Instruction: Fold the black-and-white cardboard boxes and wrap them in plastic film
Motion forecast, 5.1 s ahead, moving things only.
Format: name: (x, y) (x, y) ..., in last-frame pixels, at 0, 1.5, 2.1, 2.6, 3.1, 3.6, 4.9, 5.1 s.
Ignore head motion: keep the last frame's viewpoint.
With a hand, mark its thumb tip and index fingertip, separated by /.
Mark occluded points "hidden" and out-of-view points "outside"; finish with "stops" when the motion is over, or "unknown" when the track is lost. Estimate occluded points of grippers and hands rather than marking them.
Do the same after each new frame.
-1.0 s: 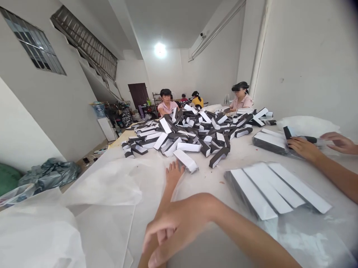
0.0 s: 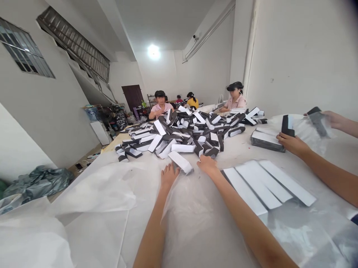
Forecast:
black-and-white folded cardboard box: (211, 153) (196, 148) (196, 155) stops
right hand: (200, 162)/(200, 161) (199, 156)/(197, 152) (219, 142)/(219, 146) (211, 154)/(217, 147) (228, 151)/(234, 148) (215, 153)/(218, 153) (226, 146)/(228, 144) (222, 155)/(223, 154)

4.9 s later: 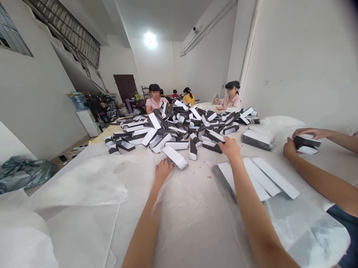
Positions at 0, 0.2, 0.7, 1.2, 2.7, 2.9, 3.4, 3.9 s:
black-and-white folded cardboard box: (215, 137) (214, 136) (216, 137) (215, 147) (182, 141) (195, 134) (193, 137) (196, 147)
black-and-white folded cardboard box: (211, 147) (211, 145) (212, 155) (212, 155) (186, 152) (181, 149) (178, 145) (192, 153)
left hand: (172, 163)/(168, 158) (172, 164)/(168, 158) (172, 164)/(168, 158) (181, 149)/(180, 143) (182, 147)/(189, 148) (178, 145)/(182, 145) (171, 138)/(179, 139) (187, 140)/(197, 142)
right hand: (221, 143)/(223, 141) (217, 152)/(217, 150) (225, 143)/(227, 142) (224, 138)/(229, 145) (199, 136)/(196, 138) (210, 131)/(206, 130) (204, 144)/(201, 137) (208, 143)/(197, 131)

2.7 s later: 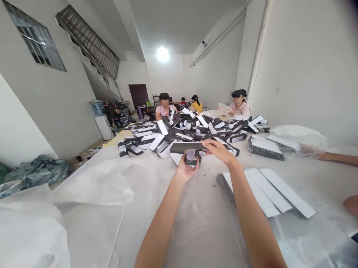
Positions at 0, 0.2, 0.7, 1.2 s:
black-and-white folded cardboard box: (187, 147) (200, 141) (198, 143) (201, 153)
black-and-white folded cardboard box: (191, 158) (186, 155) (183, 151) (197, 159)
left hand: (187, 153)/(194, 154) (183, 151)/(187, 151) (177, 144)/(184, 145) (192, 146)/(202, 149)
right hand: (203, 143)/(201, 144) (215, 138)/(211, 137) (209, 151)/(206, 144) (213, 151)/(202, 138)

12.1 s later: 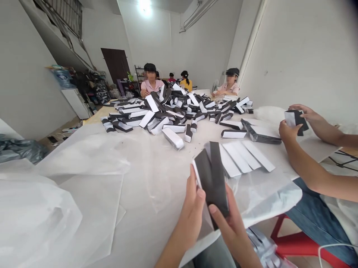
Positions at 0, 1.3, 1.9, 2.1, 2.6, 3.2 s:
black-and-white folded cardboard box: (216, 179) (217, 183) (221, 171) (236, 178) (201, 206) (215, 180)
black-and-white folded cardboard box: (204, 181) (205, 192) (210, 180) (225, 186) (195, 222) (210, 188)
clear plastic film bag: (172, 177) (172, 177) (172, 177) (176, 179) (180, 174) (178, 177)
left hand: (201, 188)/(194, 168) (207, 168)/(202, 155) (189, 157)/(188, 147) (171, 183)/(170, 171) (168, 158)/(170, 163) (173, 158)/(172, 162)
right hand: (214, 204)/(217, 179) (219, 186)/(221, 164) (224, 193)/(223, 175) (244, 195)/(236, 181) (221, 221)/(210, 199) (224, 192)/(222, 178)

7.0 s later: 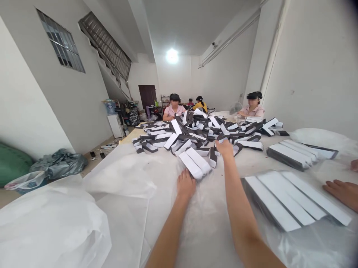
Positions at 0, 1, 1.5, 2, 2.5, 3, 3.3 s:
black-and-white folded cardboard box: hidden hidden hidden hidden (202, 152) (202, 150) (208, 137)

